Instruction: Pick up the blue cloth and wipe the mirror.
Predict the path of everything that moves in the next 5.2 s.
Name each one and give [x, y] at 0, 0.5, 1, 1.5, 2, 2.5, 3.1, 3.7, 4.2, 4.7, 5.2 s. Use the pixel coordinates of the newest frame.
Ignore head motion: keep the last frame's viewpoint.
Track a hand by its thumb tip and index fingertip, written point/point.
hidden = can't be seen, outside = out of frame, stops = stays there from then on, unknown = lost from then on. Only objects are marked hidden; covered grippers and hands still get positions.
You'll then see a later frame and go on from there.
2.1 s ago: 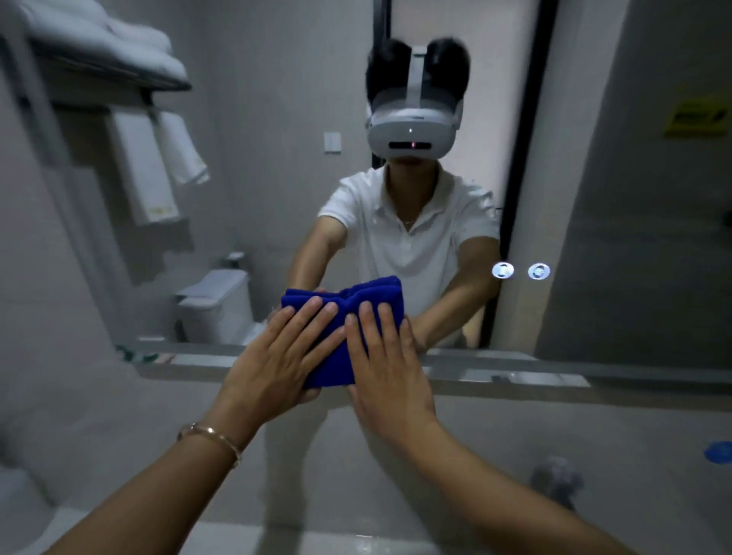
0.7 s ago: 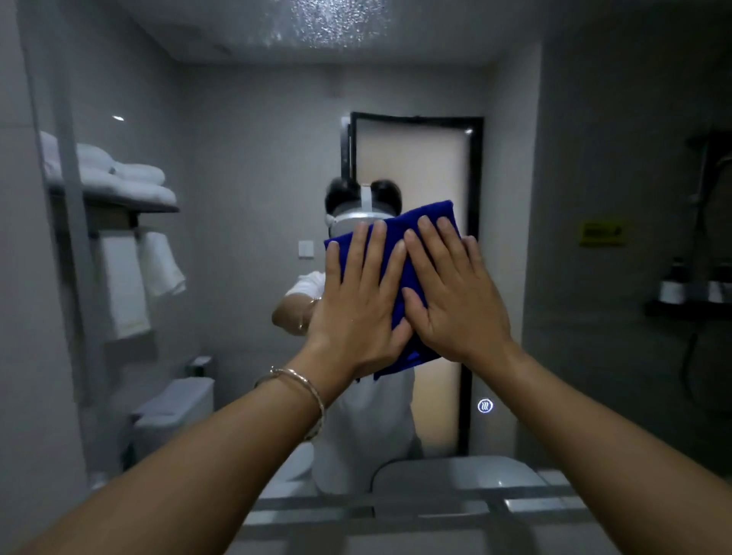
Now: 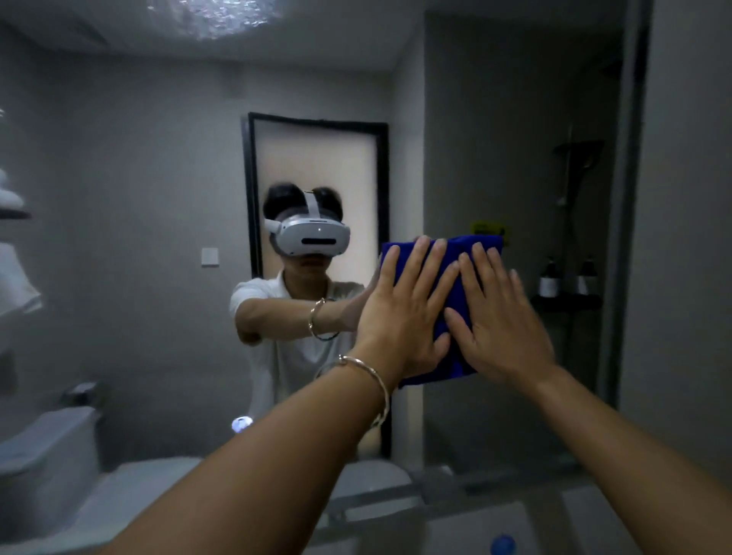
blue cloth: [444, 307] [548, 278] [612, 221] [567, 190] [323, 176] [5, 210] outside outside outside outside [278, 125]
left hand: [456, 319]/[458, 250] [571, 291]/[561, 220] [647, 238]/[642, 161] [569, 192]/[575, 125] [310, 186]/[303, 109] [1, 223]/outside outside outside outside outside [288, 94]/[277, 25]
right hand: [448, 306]/[467, 253] [556, 260]/[575, 214] [628, 201]/[646, 155] [567, 165]/[590, 117] [319, 150]/[333, 88] outside outside outside outside outside [296, 95]/[300, 37]

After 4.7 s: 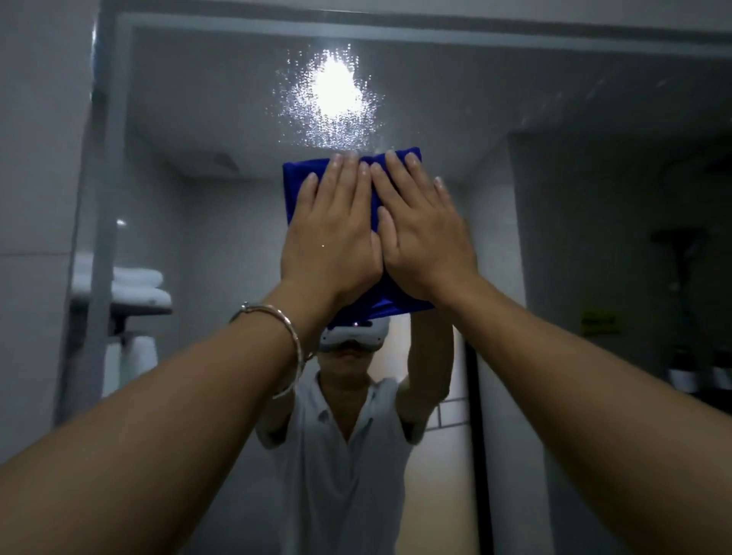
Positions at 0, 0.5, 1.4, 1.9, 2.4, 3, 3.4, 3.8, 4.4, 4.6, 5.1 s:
blue cloth: [360, 237] [592, 248] [637, 247] [671, 247] outside outside outside outside outside outside outside
left hand: [376, 215]/[361, 160] [627, 225]/[611, 172] [665, 236]/[634, 186] [709, 230]/[672, 183] outside outside outside outside outside outside outside
right hand: [383, 209]/[378, 158] [621, 224]/[612, 178] [657, 225]/[655, 178] [690, 225]/[681, 179] outside outside outside outside outside outside outside

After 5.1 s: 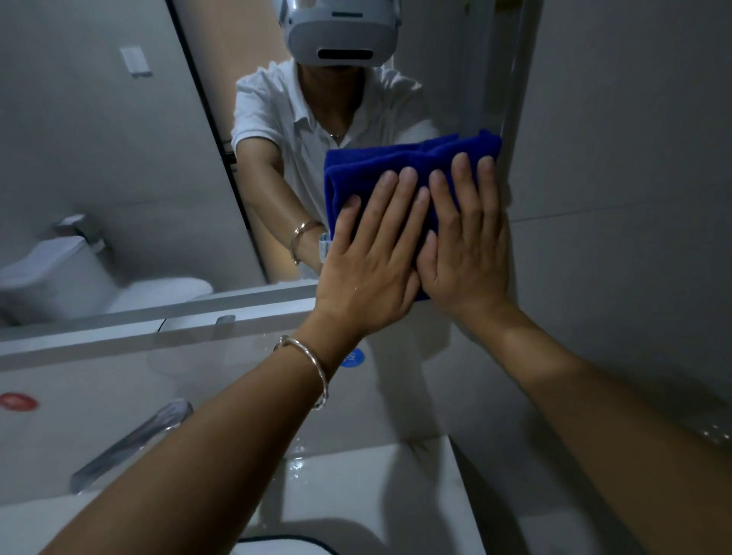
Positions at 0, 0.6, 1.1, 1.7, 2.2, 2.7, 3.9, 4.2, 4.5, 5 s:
blue cloth: [413, 220] [396, 236] [179, 278] [19, 317] outside outside outside outside outside hidden
left hand: [420, 242]/[417, 183] [391, 279]/[398, 207] [189, 325]/[164, 251] [3, 366]/outside outside outside outside outside outside unknown
right hand: [432, 219]/[444, 167] [395, 266]/[422, 188] [210, 343]/[186, 239] [56, 388]/outside [41, 379]/outside outside outside outside outside unknown

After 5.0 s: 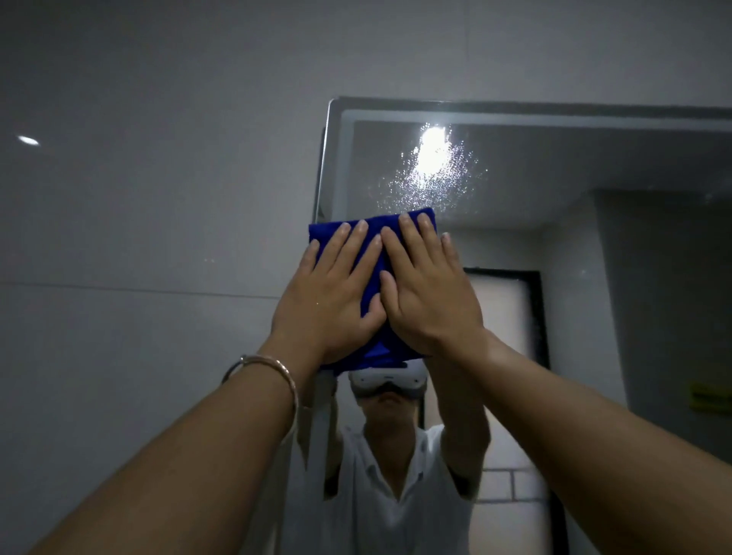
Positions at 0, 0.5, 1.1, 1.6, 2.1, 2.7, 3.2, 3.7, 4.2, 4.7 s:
blue cloth: [374, 291] [374, 298] [369, 184] [397, 159] [490, 293] [475, 148] [572, 155] [619, 226] [620, 277] [633, 156]
left hand: [379, 289]/[374, 234] [369, 301]/[353, 261] [362, 176]/[351, 129] [395, 151]/[387, 107] [487, 297]/[474, 249] [481, 141]/[470, 96] [580, 148]/[574, 105] [623, 226]/[612, 177] [627, 280]/[603, 230] [657, 147]/[631, 104]
right hand: [384, 270]/[387, 224] [383, 293]/[388, 254] [373, 159]/[378, 123] [406, 142]/[410, 107] [508, 283]/[504, 243] [491, 128]/[495, 94] [589, 138]/[588, 107] [641, 218]/[633, 174] [641, 265]/[616, 216] [670, 131]/[661, 99]

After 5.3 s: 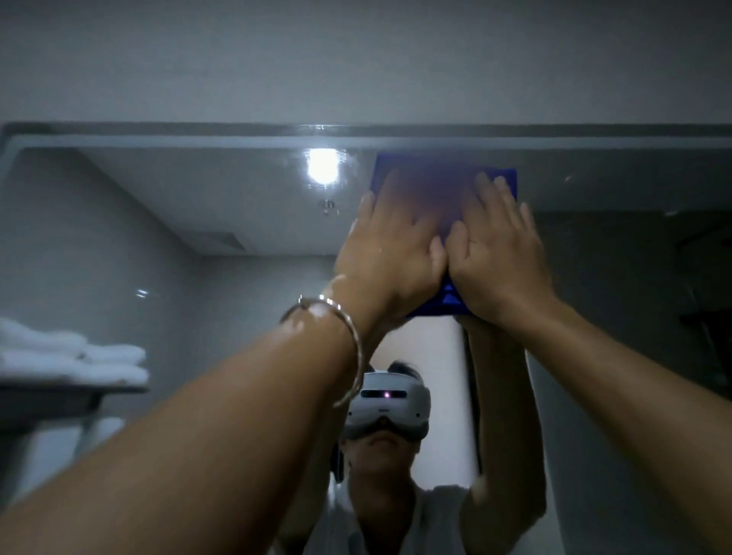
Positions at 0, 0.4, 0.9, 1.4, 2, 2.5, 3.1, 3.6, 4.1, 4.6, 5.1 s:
blue cloth: [443, 235] [410, 313] [317, 196] [521, 208] [626, 301] [542, 205] outside [724, 174] outside outside outside
left hand: [440, 232]/[439, 180] [390, 317]/[386, 265] [315, 184]/[304, 137] [541, 197]/[525, 147] [641, 305]/[599, 249] [556, 195]/[525, 149] outside outside/[729, 116] outside outside outside
right hand: [457, 220]/[461, 174] [407, 305]/[421, 241] [325, 172]/[329, 132] [543, 188]/[537, 150] [638, 286]/[617, 230] [566, 182]/[550, 140] outside outside outside outside outside

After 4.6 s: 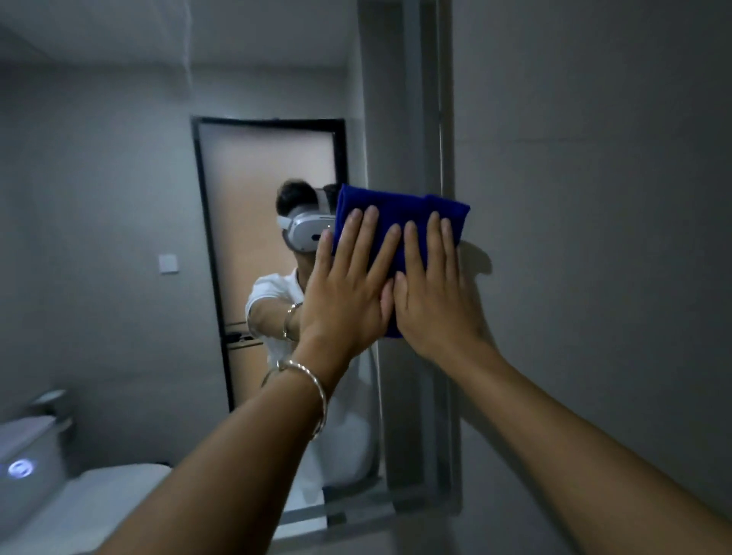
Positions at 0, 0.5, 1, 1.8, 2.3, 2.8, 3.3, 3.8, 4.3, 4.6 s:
blue cloth: [398, 261] [340, 280] [49, 236] [1, 142] [90, 99] outside outside [109, 68] [188, 106] [54, 89]
left hand: [392, 277]/[387, 226] [318, 286]/[315, 229] [34, 247]/outside outside [28, 101]/[17, 18] outside outside [88, 46]/outside [132, 88]/[137, 17] outside
right hand: [397, 272]/[415, 226] [323, 284]/[344, 219] [14, 243]/[20, 156] outside [39, 70]/outside outside outside [92, 66]/outside [167, 63]/[182, 5] outside

